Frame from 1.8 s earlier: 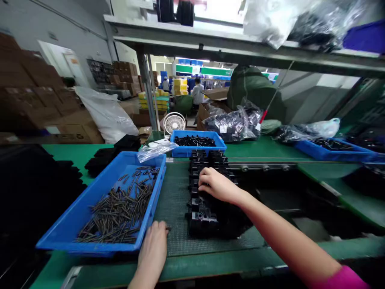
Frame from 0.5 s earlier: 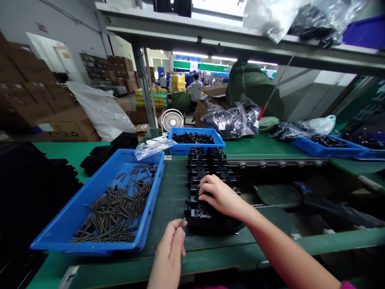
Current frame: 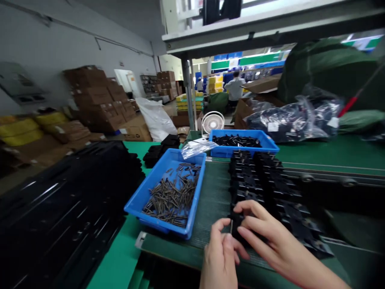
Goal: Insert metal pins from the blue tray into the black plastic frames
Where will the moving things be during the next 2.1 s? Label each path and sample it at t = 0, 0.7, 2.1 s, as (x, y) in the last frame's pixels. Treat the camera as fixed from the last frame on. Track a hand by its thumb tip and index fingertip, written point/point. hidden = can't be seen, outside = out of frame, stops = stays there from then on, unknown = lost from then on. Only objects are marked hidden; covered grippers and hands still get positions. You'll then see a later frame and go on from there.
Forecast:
bunch of metal pins: hidden (164, 193) (174, 190)
left hand: (229, 233)/(229, 222) (166, 194)/(165, 195) (170, 189)/(171, 187)
right hand: (242, 231)/(247, 244) (237, 247)/(240, 257) (188, 196)/(186, 197)

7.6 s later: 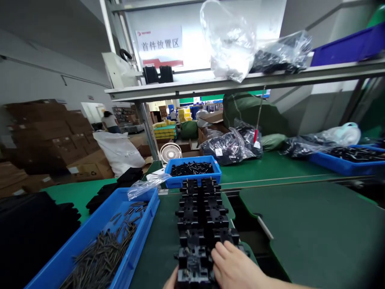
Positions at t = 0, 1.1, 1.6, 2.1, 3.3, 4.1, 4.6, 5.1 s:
batch of black plastic frames: (208, 253) hidden hidden hidden (294, 224) stops
batch of black plastic frames: (203, 210) (203, 210) (200, 219) (181, 226) (194, 229) stops
bunch of metal pins: hidden (113, 235) (121, 227) (111, 217) (104, 211) (121, 217) (145, 236) (172, 257)

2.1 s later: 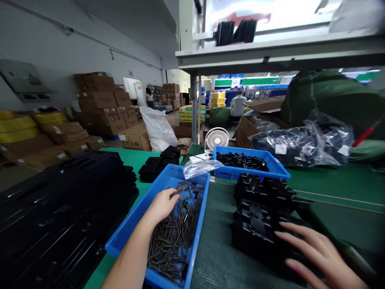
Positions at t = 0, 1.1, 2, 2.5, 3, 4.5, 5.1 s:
batch of black plastic frames: (268, 231) (278, 238) stops
bunch of metal pins: (177, 192) (174, 186) (203, 200) (233, 230) (270, 268) (262, 262) (264, 260)
left hand: (179, 194)/(181, 196) (181, 184)/(182, 189) (206, 204)/(205, 210) unknown
right hand: (278, 257)/(266, 233) (191, 209)/(193, 210) (214, 201)/(211, 203) (317, 220)/(311, 219) (311, 222)/(306, 217) (276, 271)/(275, 268) (272, 273)/(272, 266)

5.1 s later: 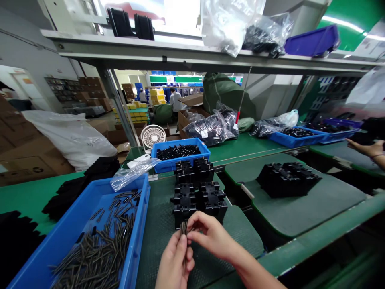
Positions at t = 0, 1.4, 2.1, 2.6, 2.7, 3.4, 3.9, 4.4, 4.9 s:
bunch of metal pins: (183, 230) (179, 235) (178, 239) (171, 241) (173, 240) (173, 239) (172, 248) (172, 268) (171, 265)
left hand: (188, 235)/(189, 231) (185, 238)/(185, 237) (185, 240)/(185, 241) (173, 244)/(176, 244) (175, 244)/(177, 243) (175, 241)/(178, 241) (175, 252)/(176, 251) (178, 265)/(176, 265) (175, 264)/(175, 263)
right hand: (189, 235)/(188, 230) (221, 191)/(213, 185) (180, 239)/(183, 240) (177, 237)/(185, 240) (175, 237)/(184, 241) (175, 246)/(176, 241) (175, 249)/(178, 244) (181, 249)/(185, 254) (181, 243)/(187, 254)

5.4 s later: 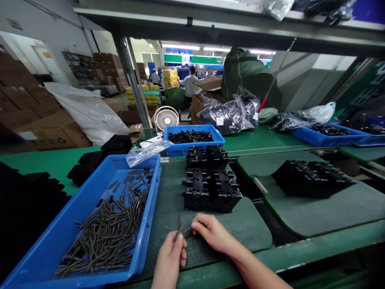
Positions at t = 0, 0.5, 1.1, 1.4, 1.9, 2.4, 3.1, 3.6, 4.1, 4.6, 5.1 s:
bunch of metal pins: (177, 235) (177, 225) (165, 218) (171, 214) (168, 220) (177, 224) (170, 238) (162, 235) (168, 236) (167, 235) (176, 229)
left hand: (185, 233)/(184, 239) (183, 226)/(185, 239) (170, 219)/(170, 226) (175, 218)/(175, 215) (176, 219)/(176, 220) (176, 226)/(177, 227) (184, 234)/(183, 242) (173, 229)/(173, 237) (169, 234)/(171, 233) (180, 230)/(180, 236) (181, 231)/(185, 228)
right hand: (192, 223)/(194, 233) (189, 229)/(188, 227) (197, 227)/(191, 227) (202, 233)/(201, 236) (242, 191)/(241, 193) (238, 193)/(235, 190) (184, 230)/(190, 239) (194, 233)/(200, 239) (197, 227)/(202, 240) (182, 236)/(180, 228) (198, 167)/(195, 168)

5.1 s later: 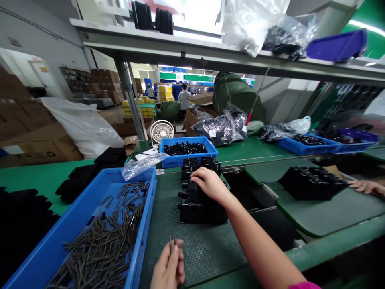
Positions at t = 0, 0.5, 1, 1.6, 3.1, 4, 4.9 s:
left hand: (178, 245)/(181, 243) (177, 245)/(178, 238) (175, 241)/(176, 239) (170, 242)/(175, 243) (172, 237)/(176, 247) (164, 238)/(166, 263) (171, 245)/(171, 243)
right hand: (193, 178)/(191, 179) (187, 182)/(186, 178) (170, 230)/(171, 226) (168, 231)/(169, 232) (178, 231)/(179, 229) (180, 230)/(183, 224) (180, 211)/(183, 211)

